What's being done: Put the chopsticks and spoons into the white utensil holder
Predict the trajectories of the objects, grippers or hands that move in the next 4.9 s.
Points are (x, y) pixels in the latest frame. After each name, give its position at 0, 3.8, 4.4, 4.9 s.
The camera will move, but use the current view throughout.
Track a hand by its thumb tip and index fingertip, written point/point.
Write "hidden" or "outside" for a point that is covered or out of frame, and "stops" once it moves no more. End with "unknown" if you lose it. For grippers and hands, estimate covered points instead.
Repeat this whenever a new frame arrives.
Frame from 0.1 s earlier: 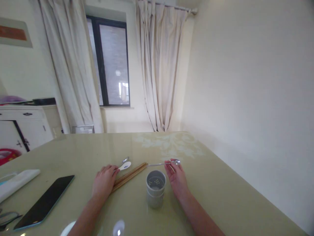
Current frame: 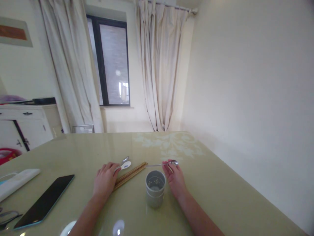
long metal spoon: (164, 164) (125, 171) stops
left hand: (118, 168)/(119, 167) (118, 172)/(120, 174) (117, 175)/(119, 178) (127, 178)/(128, 181)

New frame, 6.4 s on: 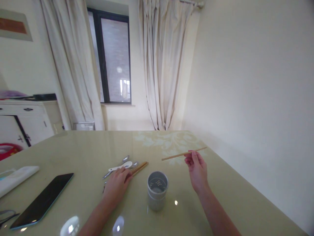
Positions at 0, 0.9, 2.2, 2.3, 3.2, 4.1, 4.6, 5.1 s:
wooden chopstick: (184, 154) (161, 168) stops
wooden chopstick: hidden (159, 174) (168, 168) stops
wooden chopstick: hidden hidden hidden hidden (164, 163) (176, 166) (170, 170) (170, 169)
left hand: (130, 176)/(131, 178) (148, 181)/(150, 186) (128, 175)/(128, 178) (128, 176)/(128, 178) (138, 173)/(141, 174) (128, 176)/(130, 178) (129, 176)/(130, 178) (148, 179)/(152, 181)
right hand: (192, 151)/(188, 152) (156, 172)/(154, 172) (171, 160)/(168, 162) (165, 164)/(163, 169) (173, 157)/(170, 161) (185, 156)/(180, 154) (175, 162)/(171, 167) (157, 171)/(156, 173)

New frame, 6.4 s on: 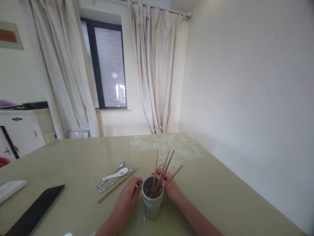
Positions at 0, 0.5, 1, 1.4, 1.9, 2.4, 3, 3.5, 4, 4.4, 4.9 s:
long metal spoon: (117, 180) (117, 180) (117, 180) (117, 180) (117, 180) (117, 180) (122, 180) (142, 179) (180, 165) (181, 170) (169, 172)
wooden chopstick: (151, 175) (190, 160) (167, 181) (167, 181) (167, 181) (167, 181) (167, 181) (167, 181) (167, 181) hidden hidden
wooden chopstick: (119, 184) (119, 184) (125, 181) (148, 180) (187, 160) (159, 174) hidden hidden hidden hidden hidden
left hand: (142, 183)/(144, 187) (121, 180)/(123, 180) (122, 182)/(123, 184) (144, 185)/(147, 186) (118, 181)/(120, 182) (117, 180)/(119, 179) (121, 179)/(123, 182) (143, 182)/(146, 182) (143, 190)/(144, 173) (155, 208)/(152, 176) (155, 206)/(152, 176)
right hand: (154, 173)/(153, 177) (197, 152)/(195, 153) (168, 167)/(164, 179) (156, 171)/(153, 174) (197, 152)/(193, 153) (171, 164)/(171, 156) (176, 162)/(172, 165) (155, 170)/(153, 171) (188, 153)/(188, 155) (190, 154)/(190, 155) (180, 157)/(180, 158)

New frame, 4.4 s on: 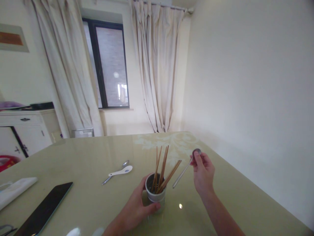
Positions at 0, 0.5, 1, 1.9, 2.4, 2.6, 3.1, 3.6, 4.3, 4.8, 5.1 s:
long metal spoon: (186, 168) (175, 170) (172, 165) (161, 174) stops
metal spoon: (117, 172) (117, 172) (117, 172) (117, 172) (117, 172) (117, 172) (117, 172) (118, 171) (134, 168) (180, 168) (156, 181)
white ceramic spoon: (122, 171) (122, 171) (122, 171) (122, 171) (122, 171) (123, 171) (137, 166) (172, 168) (162, 184) stops
left hand: (161, 206)/(157, 175) (160, 205)/(157, 175) (161, 205)/(156, 176) (161, 206)/(159, 177) (114, 176)/(120, 172) (117, 177)/(120, 177) (133, 172)/(133, 173) (124, 173)/(126, 169) (131, 174)/(132, 174) (154, 195)/(144, 172) (161, 204)/(153, 173)
right hand: (195, 153)/(194, 154) (185, 156)/(184, 157) (183, 156)/(183, 157) (168, 166)/(164, 167) (169, 165)/(162, 174) (171, 163)/(164, 172) (177, 166)/(171, 166) (182, 164)/(178, 161) (167, 178)/(163, 171) (191, 165)/(186, 166) (165, 174)/(165, 167)

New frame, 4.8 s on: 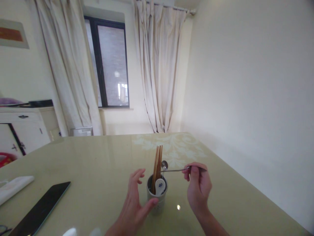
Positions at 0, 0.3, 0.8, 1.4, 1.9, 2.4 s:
white utensil holder: (156, 194) (157, 192) (158, 189) (160, 182) (184, 161) (192, 156)
metal spoon: (182, 170) (157, 183) (157, 175) stops
left hand: (153, 197)/(144, 173) (160, 206)/(152, 174) (160, 204)/(158, 185) (160, 200)/(152, 177) (155, 186)/(152, 182) (152, 178)/(152, 182)
right hand: (192, 167)/(186, 168) (165, 176)/(165, 168) (165, 170)/(165, 179) (156, 186)/(161, 170) (180, 162)/(185, 158) (188, 157)/(197, 152)

